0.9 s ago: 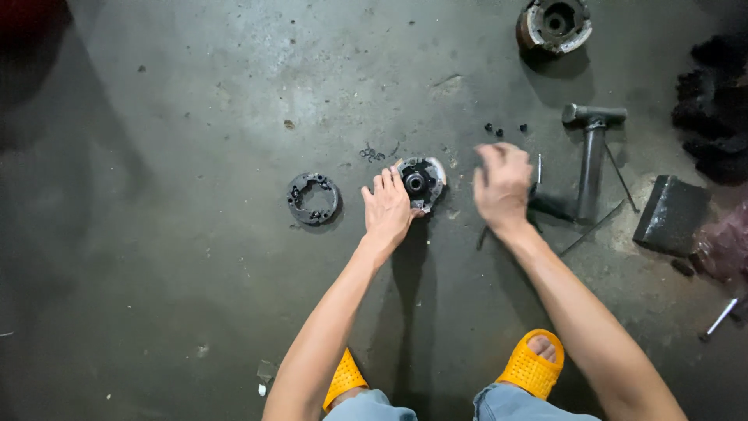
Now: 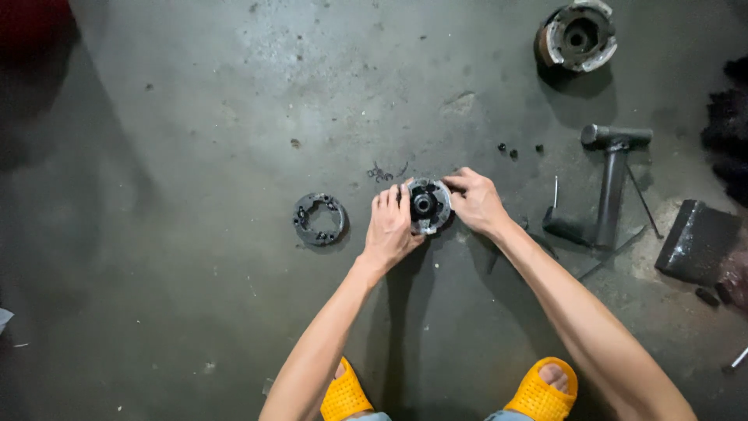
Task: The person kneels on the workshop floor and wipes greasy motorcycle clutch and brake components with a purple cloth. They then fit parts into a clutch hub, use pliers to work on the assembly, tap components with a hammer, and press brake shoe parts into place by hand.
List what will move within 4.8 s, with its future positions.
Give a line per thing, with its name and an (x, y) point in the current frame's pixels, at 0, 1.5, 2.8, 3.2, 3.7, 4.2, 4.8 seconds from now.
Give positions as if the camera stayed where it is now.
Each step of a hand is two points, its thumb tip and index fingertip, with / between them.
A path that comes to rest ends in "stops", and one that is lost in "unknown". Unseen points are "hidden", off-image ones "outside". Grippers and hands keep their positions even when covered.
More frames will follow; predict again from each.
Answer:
round metal clutch shoe assembly: (424, 205) (428, 227) (417, 298) (424, 271) (412, 228) stops
left hand: (420, 237)/(405, 183) (417, 260)/(440, 201) (370, 243)/(415, 246) (437, 285)/(426, 222) (414, 253)/(405, 204) (359, 195)/(355, 182) (380, 228)/(383, 224)
right hand: (456, 192)/(443, 178) (490, 216)/(482, 198) (487, 257)/(472, 245) (476, 243)/(467, 233) (425, 193)/(423, 184) (374, 188)/(381, 180) (415, 197)/(414, 190)

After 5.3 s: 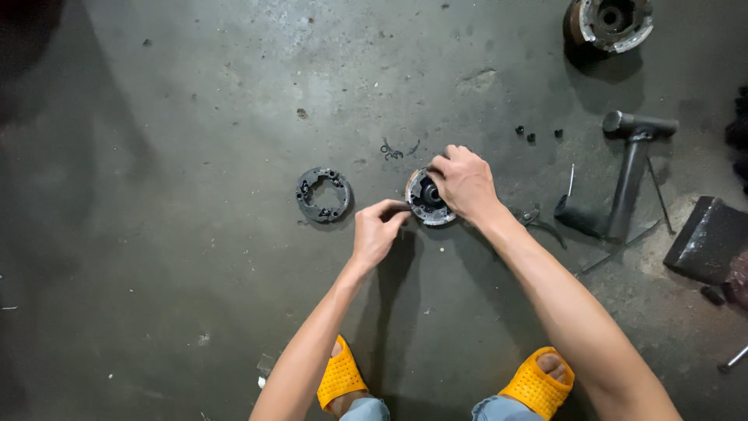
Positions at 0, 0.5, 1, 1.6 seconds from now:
left hand: (405, 213)/(406, 204) (424, 222)/(427, 209) (423, 224)/(419, 212) (392, 163)/(385, 155)
right hand: (430, 175)/(436, 169) (400, 156)/(402, 148) (390, 154)/(394, 145) (477, 199)/(478, 191)

